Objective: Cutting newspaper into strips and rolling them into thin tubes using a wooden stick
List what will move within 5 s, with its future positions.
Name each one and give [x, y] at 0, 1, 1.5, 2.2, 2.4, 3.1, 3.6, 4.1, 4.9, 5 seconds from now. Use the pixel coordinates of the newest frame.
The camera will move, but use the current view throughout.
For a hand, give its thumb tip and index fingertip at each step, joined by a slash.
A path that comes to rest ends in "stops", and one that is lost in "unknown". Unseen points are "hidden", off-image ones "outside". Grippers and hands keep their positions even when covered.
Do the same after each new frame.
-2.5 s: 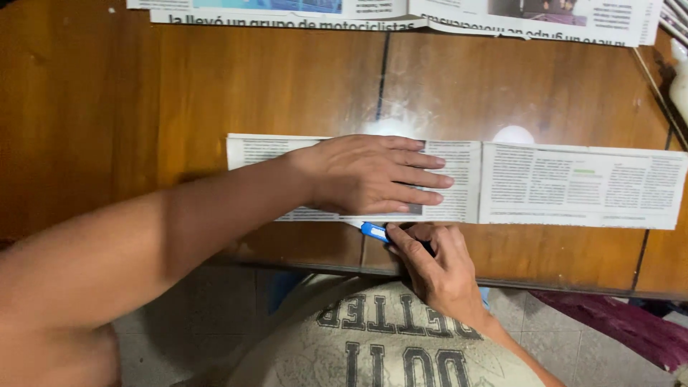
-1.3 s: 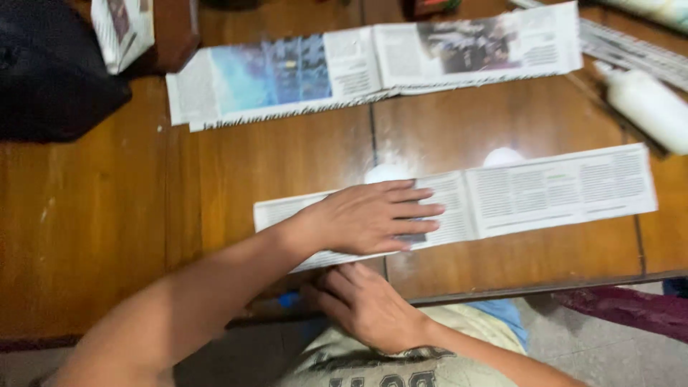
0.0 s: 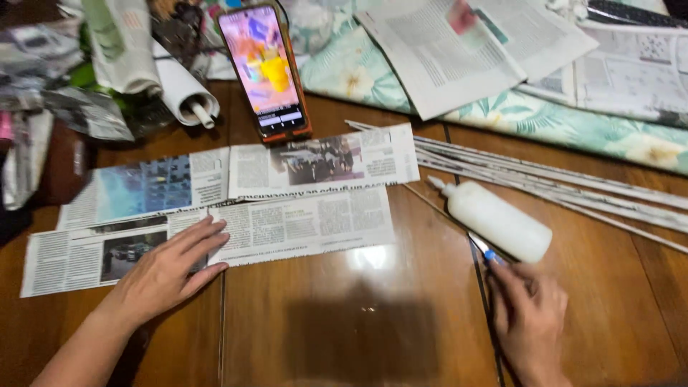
blue utility knife: [495, 260] [514, 279] stops
newspaper strip with pink photo: [215, 236] [221, 258] [172, 355] [143, 336] [151, 332] [136, 333] [141, 336] [132, 339] [150, 331] [153, 328]
thin wooden stick: [443, 212] [443, 212] [443, 212] [443, 212] [443, 212] [450, 214] [311, 323] [308, 340] [321, 332] [323, 335]
left hand: [222, 270]/[227, 238] [131, 266]/[162, 239] [195, 343]/[202, 311] [188, 371]/[189, 348] [274, 377]/[272, 356] [257, 349]/[263, 357] [269, 355]/[269, 357] [273, 351]/[274, 350] [280, 347]/[282, 346] [279, 348]/[280, 347]
right hand: [492, 283]/[493, 265] [474, 299]/[482, 285] [347, 355]/[350, 327] [307, 337]/[300, 311] [399, 257]/[397, 244] [462, 215]/[467, 215] [333, 324]/[329, 317] [309, 374]/[317, 337] [331, 349]/[336, 335] [335, 344]/[338, 335]

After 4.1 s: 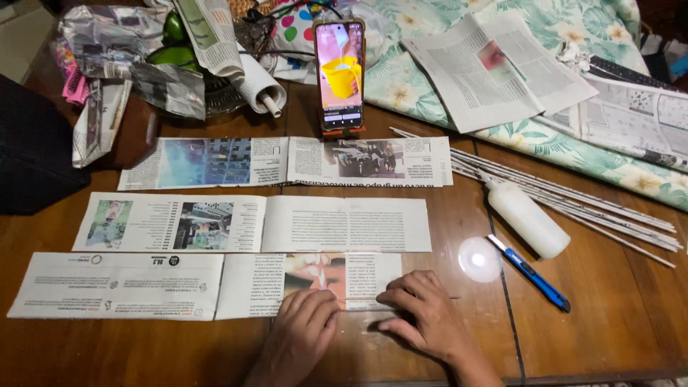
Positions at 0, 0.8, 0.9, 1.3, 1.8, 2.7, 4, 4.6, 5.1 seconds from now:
newspaper strip with pink photo: [219, 286] [226, 284] [228, 283] [234, 275] [240, 273] [243, 273] [240, 276] [230, 275] [225, 281]
thin wooden stick: [360, 310] [367, 307] [369, 309] [367, 309] [367, 309] [369, 309] [385, 316] [374, 316] [372, 316]
left hand: [335, 313]/[339, 310] [338, 313]/[341, 311] [337, 313]/[339, 311] [340, 307]/[343, 304] [325, 315]/[352, 304] [331, 314]/[349, 302] [332, 316]/[353, 305] [336, 308]/[345, 299] [328, 297]/[337, 299]
right hand: [378, 327]/[380, 300] [386, 316]/[391, 303] [389, 312]/[392, 304] [389, 301]/[394, 298] [390, 298]/[400, 297] [384, 309]/[392, 303] [450, 309]/[451, 304] [419, 315]/[419, 307] [403, 314]/[413, 310]

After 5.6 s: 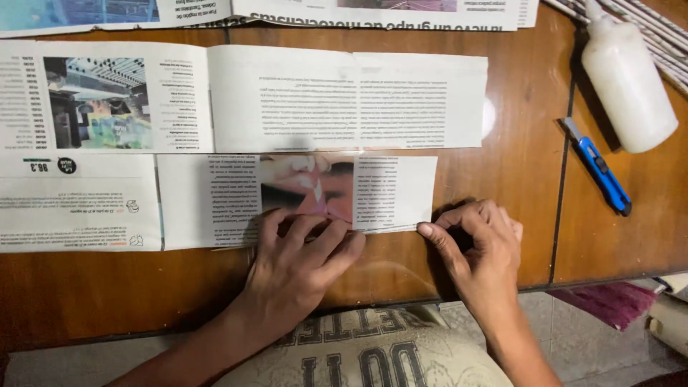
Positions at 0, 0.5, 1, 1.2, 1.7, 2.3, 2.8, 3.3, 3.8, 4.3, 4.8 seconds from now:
newspaper strip with pink photo: [163, 202] [158, 224] [154, 217] [156, 218] [158, 214] [165, 216] [166, 212] [167, 210] [171, 214] stops
thin wooden stick: [382, 228] [377, 237] [372, 246] [369, 247] [361, 243] [360, 246] [366, 244] [368, 243] [366, 242] [367, 240] [365, 236]
left hand: [329, 241]/[356, 234] [341, 251]/[351, 247] [339, 240]/[355, 248] [337, 240]/[355, 249] [333, 256]/[354, 240] [343, 261]/[359, 243] [341, 262]/[358, 238] [346, 247]/[358, 240] [348, 252]/[358, 245] [346, 257]/[358, 244] [350, 256]/[361, 239]
right hand: [424, 228]/[441, 230] [389, 255]/[392, 243] [376, 245]/[380, 235] [376, 240]/[379, 236] [381, 267]/[375, 241] [386, 254]/[375, 238] [385, 240]/[394, 233] [407, 236]/[424, 233] [407, 230]/[425, 233] [406, 226]/[422, 231] [398, 246]/[414, 235]

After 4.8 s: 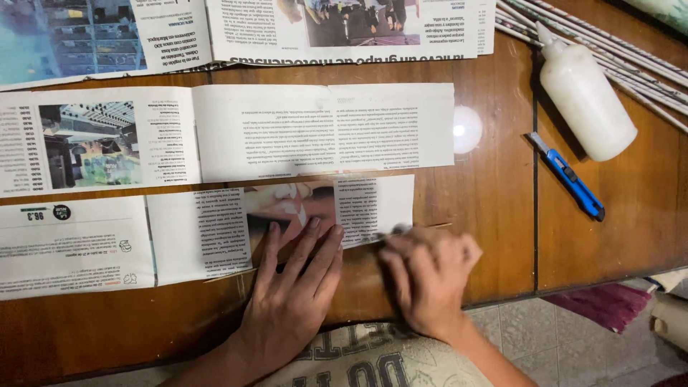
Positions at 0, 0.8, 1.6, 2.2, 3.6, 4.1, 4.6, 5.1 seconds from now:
newspaper strip with pink photo: [154, 239] [157, 236] [152, 238] [143, 239] [164, 226] [152, 235] [144, 243] [144, 238]
thin wooden stick: [344, 246] [344, 249] [355, 255] [346, 259] hidden [402, 239] [373, 243] [335, 249]
left hand: [329, 266]/[340, 249] [332, 273]/[343, 249] [331, 275]/[341, 257] [343, 259]/[344, 242] unknown
right hand: [376, 254]/[390, 242] [368, 268]/[365, 246] [399, 251]/[412, 236] [363, 243]/[373, 242] [396, 239]/[397, 228] unknown

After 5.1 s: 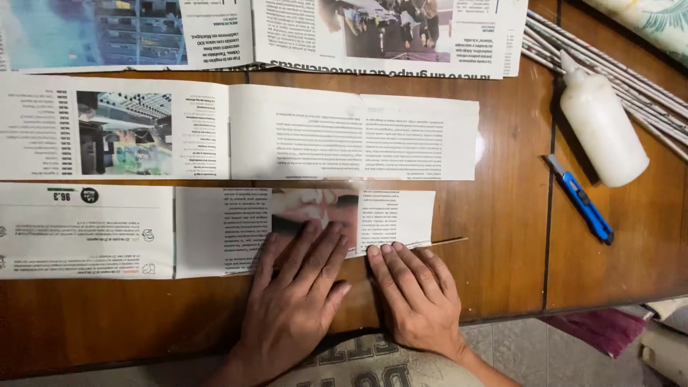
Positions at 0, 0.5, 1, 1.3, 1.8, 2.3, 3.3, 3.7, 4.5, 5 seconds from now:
newspaper strip with pink photo: [177, 232] [181, 227] [184, 230] [185, 234] [184, 233] [182, 230] [190, 255] [194, 253] stops
thin wooden stick: [360, 256] [357, 259] [357, 264] [358, 270] [358, 272] [359, 271] [348, 280] [360, 271] [368, 269] [386, 264]
left hand: [351, 282]/[347, 236] [339, 268]/[341, 257] [341, 269]/[349, 262] [346, 273]/[350, 265] [348, 277]/[350, 272] [347, 283]/[350, 269] [325, 286]/[341, 270] [318, 289]/[343, 274] [315, 281]/[347, 269] [316, 287]/[353, 258]
right hand: [388, 291]/[372, 251] [384, 283]/[375, 258] [400, 274]/[407, 260] [392, 272]/[401, 264] [386, 271]/[389, 262] [414, 274]/[421, 261] [399, 276]/[402, 266] [403, 276]/[407, 264] [429, 276]/[431, 251] [460, 259]/[456, 249]

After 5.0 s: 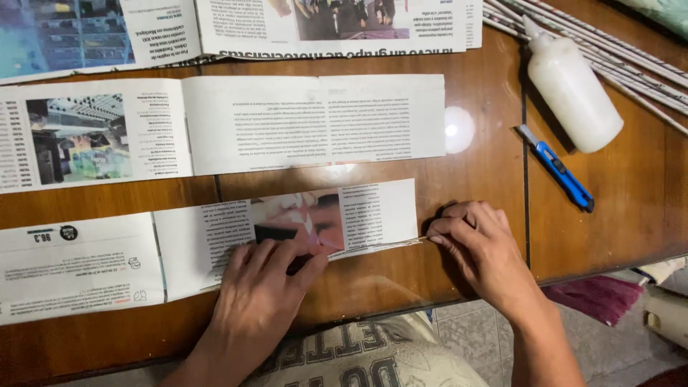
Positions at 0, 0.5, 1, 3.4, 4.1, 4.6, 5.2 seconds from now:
newspaper strip with pink photo: [161, 256] [157, 254] [152, 252] [149, 252] [159, 291] outside [90, 263]
thin wooden stick: [360, 250] [351, 257] [341, 264] hidden [334, 252] [446, 209] [283, 251]
right hand: [435, 239]/[431, 230] [391, 246]/[385, 239] [367, 265]/[366, 251] [345, 252]/[359, 245] [457, 234]/[453, 224] [495, 211]/[490, 204] [378, 252]/[368, 238]

